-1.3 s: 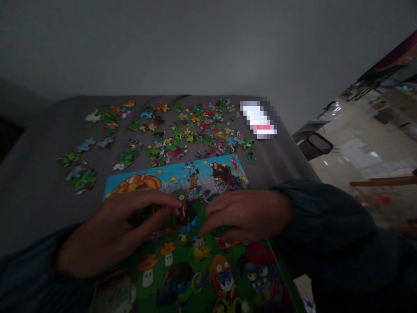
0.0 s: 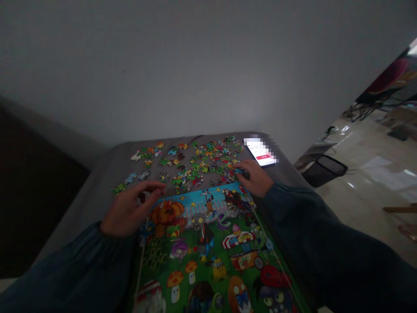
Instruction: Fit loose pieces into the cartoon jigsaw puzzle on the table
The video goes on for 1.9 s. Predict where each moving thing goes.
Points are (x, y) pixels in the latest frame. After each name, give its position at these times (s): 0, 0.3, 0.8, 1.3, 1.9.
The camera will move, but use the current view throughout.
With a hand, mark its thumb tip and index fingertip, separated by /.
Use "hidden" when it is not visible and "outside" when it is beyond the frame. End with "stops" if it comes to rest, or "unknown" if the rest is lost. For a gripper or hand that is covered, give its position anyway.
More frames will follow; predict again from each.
small colorful jigsaw piece: hidden hidden hidden (211, 154) (244, 166)
left hand: (163, 190)/(164, 188) (150, 188)/(155, 186) stops
right hand: (238, 174)/(231, 169) (226, 169)/(222, 165) (209, 158)/(209, 155) (208, 158)/(207, 156) (237, 167)/(235, 164)

